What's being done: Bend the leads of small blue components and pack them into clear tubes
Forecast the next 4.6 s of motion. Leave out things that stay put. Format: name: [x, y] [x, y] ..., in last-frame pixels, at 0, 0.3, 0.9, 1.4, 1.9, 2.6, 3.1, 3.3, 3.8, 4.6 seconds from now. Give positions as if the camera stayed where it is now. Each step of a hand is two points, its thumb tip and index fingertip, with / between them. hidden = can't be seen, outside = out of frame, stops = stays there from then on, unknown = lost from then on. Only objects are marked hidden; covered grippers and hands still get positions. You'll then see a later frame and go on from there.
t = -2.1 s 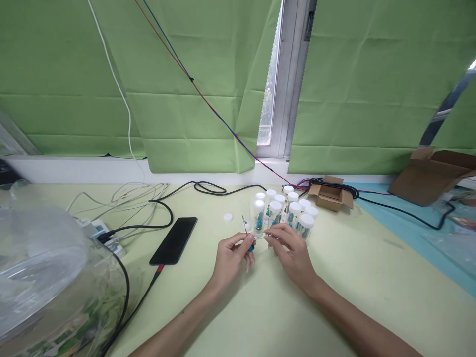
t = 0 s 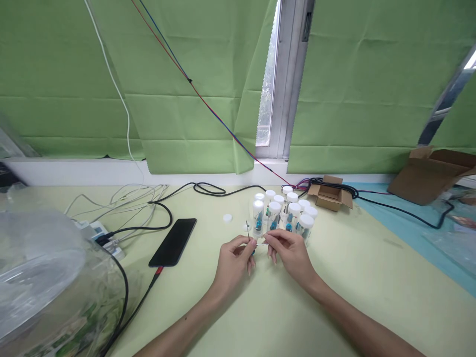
small blue component with wire leads: [253, 250] [250, 248] [251, 249] [251, 249] [250, 249] [245, 240] [254, 250] [257, 254] [250, 246] [248, 251]
small silver hex key: [261, 239] [258, 240] [259, 240] [259, 241] [259, 240] [256, 254] [261, 260] stops
left hand: [259, 239]/[262, 246] [255, 235]/[255, 248] [255, 237]/[257, 247] [256, 238]/[257, 246] [255, 238]/[257, 244] [245, 229]/[247, 238] [257, 239]/[255, 245] [261, 243]/[258, 248] [254, 235]/[255, 243] [252, 245]/[252, 254]
right hand: [267, 235]/[264, 241] [266, 240]/[261, 234] [265, 240]/[264, 247] [265, 241]/[268, 252] [265, 239]/[268, 251] [264, 255]/[264, 263] [263, 240]/[259, 248] [263, 240]/[258, 247] [260, 251]/[256, 252] [265, 246]/[264, 252]

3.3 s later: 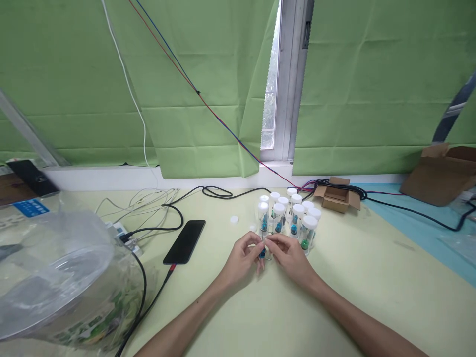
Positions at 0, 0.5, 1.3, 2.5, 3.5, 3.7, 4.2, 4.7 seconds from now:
small blue component with wire leads: [262, 253] [255, 245] [254, 250] [253, 247] [253, 246] [253, 249] [254, 246] [257, 243]
small black wrench: hidden hidden hidden hidden [281, 238] [276, 248] [274, 245] [264, 244]
left hand: [266, 242]/[263, 247] [259, 234]/[260, 243] [257, 244]/[258, 253] [257, 249]/[254, 247] [257, 246]/[257, 250] [256, 244]/[257, 250] [257, 239]/[256, 246] [258, 236]/[257, 239]
right hand: [268, 240]/[263, 247] [265, 251]/[262, 252] [270, 246]/[269, 251] [298, 251]/[287, 245] [282, 252]/[273, 247] [282, 252]/[277, 249] [278, 246]/[273, 248] [264, 246]/[264, 250]

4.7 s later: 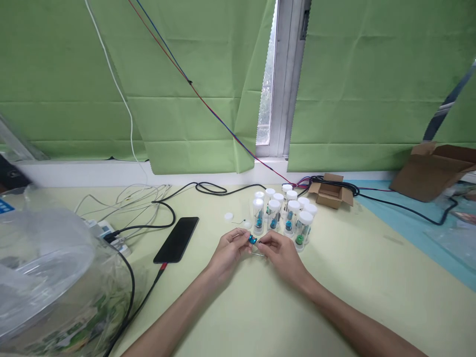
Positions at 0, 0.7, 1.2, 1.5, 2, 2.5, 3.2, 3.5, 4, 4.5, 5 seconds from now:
right hand: [259, 243]/[259, 247] [257, 247]/[261, 247] [259, 241]/[263, 244] [261, 239]/[263, 244] [257, 246]/[262, 241] [261, 241]/[259, 239] [264, 233]/[264, 240] [259, 243]/[261, 238] [263, 234]/[262, 252] [262, 237]/[261, 239] [259, 240]/[261, 245]

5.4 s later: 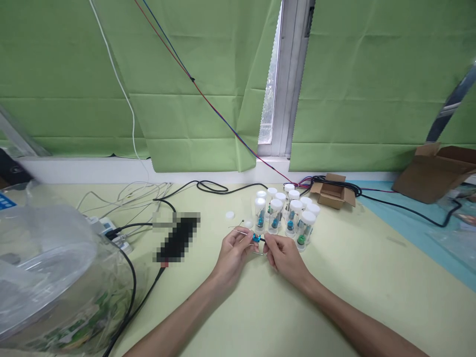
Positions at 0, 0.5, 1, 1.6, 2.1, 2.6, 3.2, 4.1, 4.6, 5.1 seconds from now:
right hand: [266, 234]/[265, 255] [262, 241]/[261, 236] [264, 235]/[268, 254] [261, 240]/[261, 233] [262, 239]/[264, 251] [267, 233]/[267, 256] [262, 241]/[262, 244] [261, 241]/[262, 234] [263, 237]/[267, 252] [266, 234]/[265, 248]

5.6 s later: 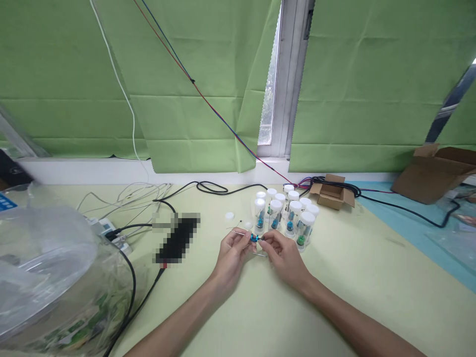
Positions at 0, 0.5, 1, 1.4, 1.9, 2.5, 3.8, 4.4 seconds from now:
right hand: [262, 241]/[261, 243] [266, 235]/[266, 259] [260, 243]/[261, 238] [263, 238]/[267, 255] [263, 238]/[261, 239] [263, 239]/[264, 252] [265, 237]/[267, 258] [261, 243]/[259, 237]

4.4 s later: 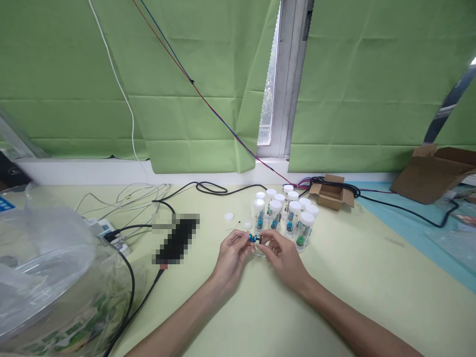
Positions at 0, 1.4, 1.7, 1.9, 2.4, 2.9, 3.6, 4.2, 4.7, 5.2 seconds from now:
right hand: [260, 244]/[259, 237] [261, 242]/[260, 245] [264, 238]/[267, 258] [265, 237]/[266, 257] [260, 244]/[259, 238] [264, 237]/[268, 258] [261, 244]/[260, 242] [264, 237]/[265, 257] [260, 245]/[258, 240] [260, 245]/[264, 257]

